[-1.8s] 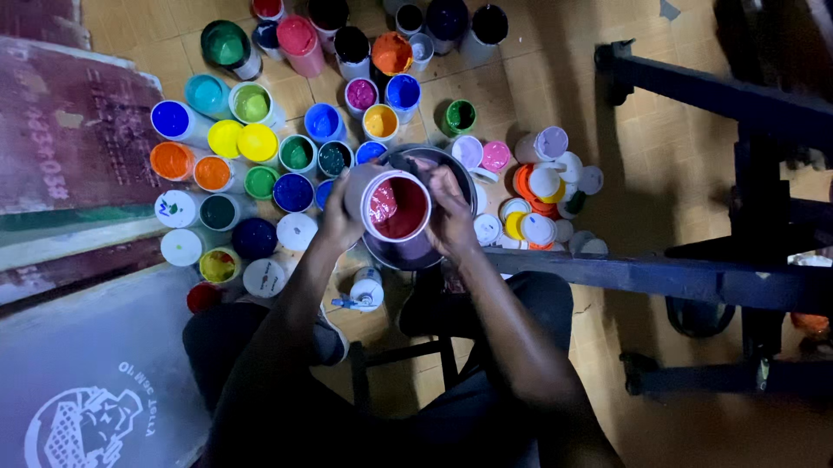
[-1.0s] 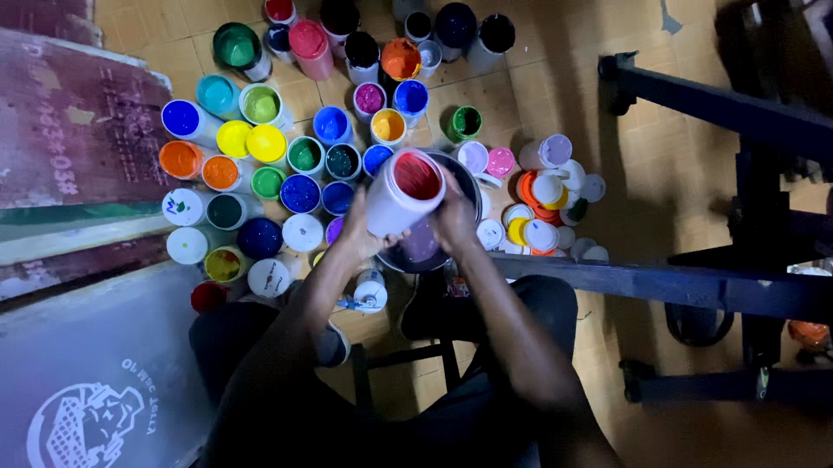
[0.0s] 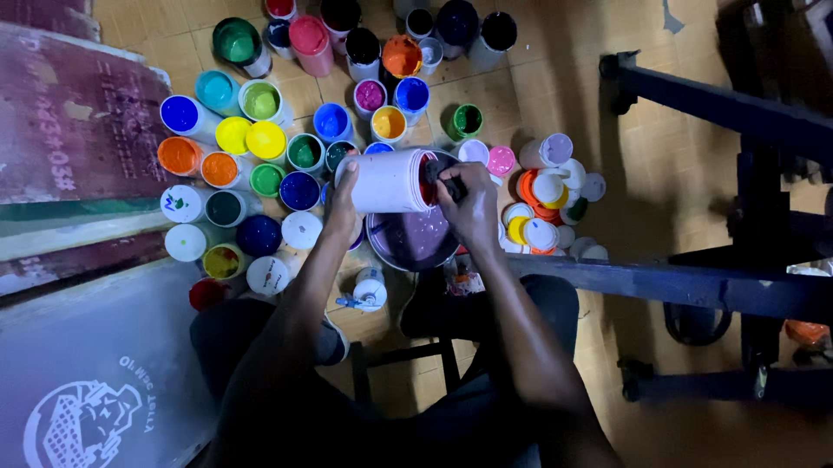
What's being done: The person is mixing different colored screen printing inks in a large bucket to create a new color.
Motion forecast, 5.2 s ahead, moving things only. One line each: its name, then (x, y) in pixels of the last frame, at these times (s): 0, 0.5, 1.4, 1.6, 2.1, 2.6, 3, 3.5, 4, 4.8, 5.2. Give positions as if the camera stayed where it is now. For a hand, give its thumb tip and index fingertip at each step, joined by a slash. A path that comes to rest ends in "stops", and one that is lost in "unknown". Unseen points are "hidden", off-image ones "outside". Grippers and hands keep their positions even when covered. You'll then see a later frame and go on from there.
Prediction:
white jar of dark red ink: (392, 182) (402, 195) (390, 183) (396, 190) (404, 195) (394, 185) (402, 193) (405, 201) (396, 187) (394, 184) (391, 181)
dark wiping rag: (445, 179) (457, 183) (440, 187) (446, 185) (458, 180) (445, 188) (456, 184) (459, 182) (471, 168) (447, 171) (443, 171)
left hand: (353, 160)/(351, 150) (375, 170)/(377, 171) (360, 163)/(360, 157) (367, 170)/(368, 166) (372, 171)/(384, 187) (362, 169)/(357, 154) (376, 169)/(373, 166) (376, 174)/(396, 198) (361, 158)/(396, 187) (355, 158)/(384, 177) (348, 157)/(373, 174)
right hand: (437, 182)/(443, 175) (444, 181)/(453, 173) (438, 191)/(445, 185) (442, 188)/(451, 182) (447, 179)/(454, 171) (440, 192)/(448, 186) (447, 187)/(453, 180) (447, 175)/(455, 171) (489, 154)/(504, 125) (454, 176)/(454, 154) (457, 169)/(445, 161)

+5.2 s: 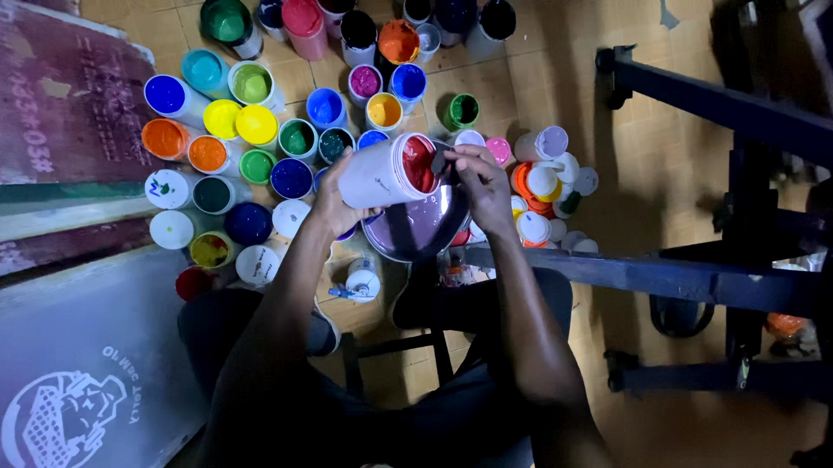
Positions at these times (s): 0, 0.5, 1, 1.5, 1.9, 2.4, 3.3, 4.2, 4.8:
white jar of dark red ink: (389, 172) (396, 181) (398, 177) (400, 186) (404, 195) (391, 179) (397, 180) (403, 191) (400, 202)
dark wiping rag: (444, 162) (459, 175) (457, 183) (458, 177) (460, 176) (446, 184) (454, 185) (460, 179) (456, 187)
left hand: (345, 145)/(370, 164) (362, 152)/(374, 163) (382, 165)/(375, 146) (377, 171)/(380, 174) (377, 161)/(394, 175) (365, 158)/(363, 153) (367, 160)/(374, 146) (363, 158)/(380, 154) (374, 171)/(385, 189)
right hand: (458, 160)/(446, 152) (438, 178)/(447, 163) (445, 178)/(451, 169) (448, 176)/(450, 165) (447, 178)/(449, 167) (435, 187)/(438, 180) (444, 181)/(444, 177) (450, 181)/(452, 172) (440, 184)/(442, 174)

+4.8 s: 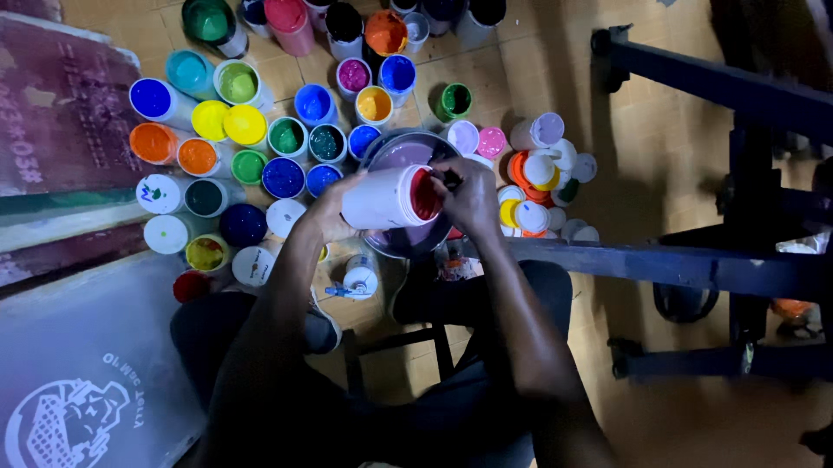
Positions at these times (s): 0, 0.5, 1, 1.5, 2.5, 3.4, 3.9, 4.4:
white jar of dark red ink: (392, 198) (388, 173) (392, 192) (391, 216) (363, 179) (371, 153) (381, 156) (368, 157)
dark wiping rag: (446, 181) (447, 176) (443, 176) (425, 194) (462, 149) (427, 165) (429, 173) (431, 165)
left hand: (363, 168)/(376, 185) (343, 151)/(361, 144) (364, 163)/(376, 183) (368, 174)/(376, 202) (311, 147)/(349, 139) (331, 154)/(347, 154) (351, 159)/(346, 139) (318, 148)/(344, 136)
right hand: (429, 178)/(431, 168) (440, 172)/(439, 168) (434, 173)/(431, 160) (432, 206)/(414, 205) (478, 147)/(477, 126) (407, 169)/(424, 156) (414, 177)/(423, 153) (437, 174)/(443, 151)

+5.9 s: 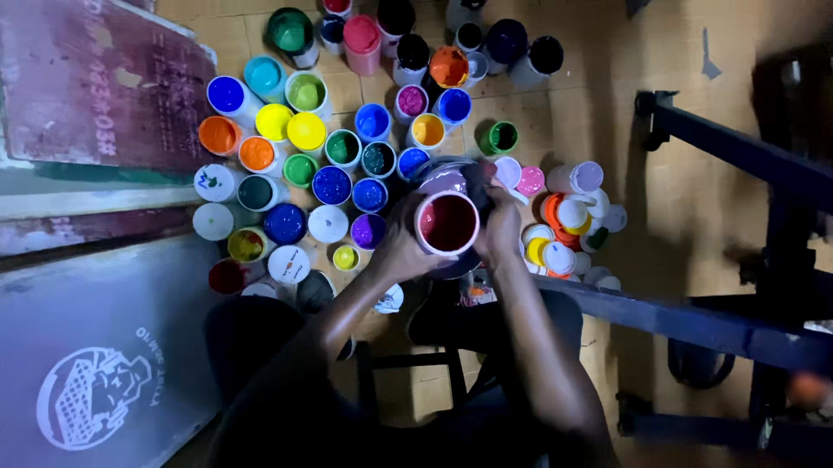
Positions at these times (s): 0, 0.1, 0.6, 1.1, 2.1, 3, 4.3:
white jar of dark red ink: (445, 222) (439, 217) (390, 190) (380, 198) (350, 154) (343, 282) (322, 245)
dark wiping rag: (479, 186) (473, 185) (482, 174) (452, 155) (458, 189) hidden hidden
white spray bottle with blue nozzle: (388, 298) (388, 298) (388, 298) (388, 298) (388, 298) (386, 301) (403, 370)
left hand: (459, 269)/(433, 198) (451, 262)/(428, 199) (424, 222)/(368, 167) (397, 223)/(354, 172) (359, 188)/(329, 120) (363, 310)/(315, 250) (320, 259)/(287, 226)
right hand: (483, 184)/(478, 169) (472, 183)/(469, 170) (488, 171)/(485, 170) (453, 149)/(455, 139) (450, 183)/(449, 181) (377, 306)/(388, 301) (351, 340)/(360, 308)

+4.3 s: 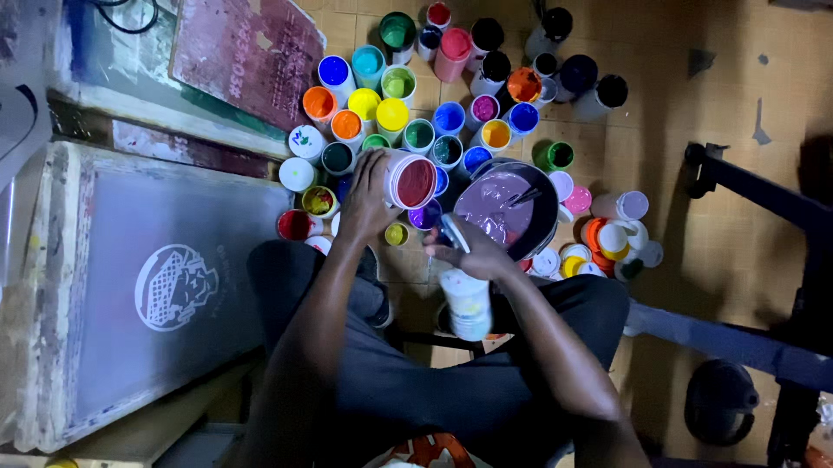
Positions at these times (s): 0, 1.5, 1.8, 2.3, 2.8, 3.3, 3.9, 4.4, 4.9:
white jar of dark red ink: (409, 181) (408, 185) (408, 184) (404, 181) (395, 167) (366, 156) (405, 128) (412, 143) (427, 114)
white spray bottle with blue nozzle: (465, 289) (464, 267) (463, 261) (456, 253) (447, 233) (433, 242) (430, 260) (431, 278) (431, 278)
left hand: (401, 196)/(389, 155) (411, 195)/(394, 154) (410, 193)/(393, 154) (424, 197)/(394, 150) (433, 173)/(378, 136) (412, 156)/(355, 129) (428, 133)/(394, 87) (414, 135)/(398, 86) (424, 98)/(404, 65)
right hand: (424, 256)/(433, 236) (442, 221)/(450, 221) (451, 214)/(458, 219) (446, 214)/(450, 202) (440, 228)/(449, 200) (417, 269)/(414, 252) (439, 280)/(437, 275) (430, 153)/(442, 94) (413, 105)/(414, 52)

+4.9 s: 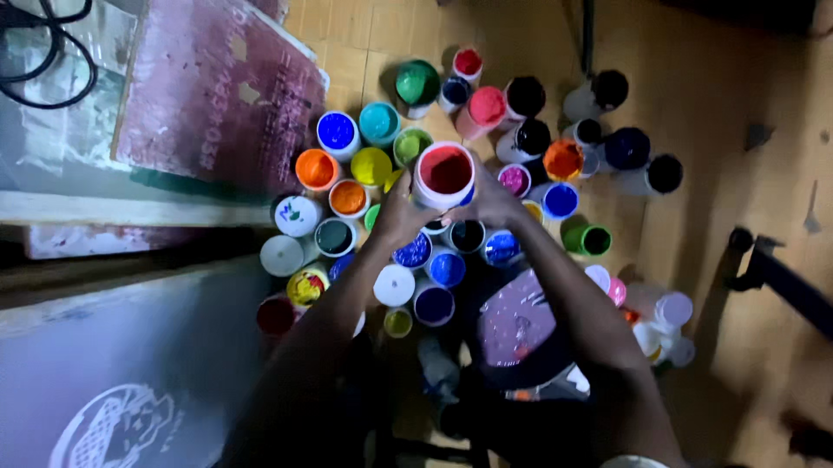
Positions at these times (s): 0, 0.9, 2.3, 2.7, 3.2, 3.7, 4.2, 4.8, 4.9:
small jar of bright red ink: (466, 65) (466, 65) (454, 61) (464, 88) (486, 142) (388, 360) (392, 340) (389, 327) (388, 331)
left hand: (452, 209)/(428, 161) (419, 169)/(411, 139) (386, 179)/(380, 151) (402, 181)/(393, 153) (392, 203)/(396, 179) (374, 353)/(367, 325) (379, 326)/(368, 299) (376, 325)/(365, 295) (375, 322)/(364, 292)
right hand: (438, 223)/(445, 149) (471, 160)/(466, 137) (454, 64)/(449, 72) (437, 113)/(438, 92) (444, 191)/(453, 189) (371, 397)/(368, 385) (388, 369)/(383, 357) (399, 351)/(386, 338) (399, 355)/(387, 345)

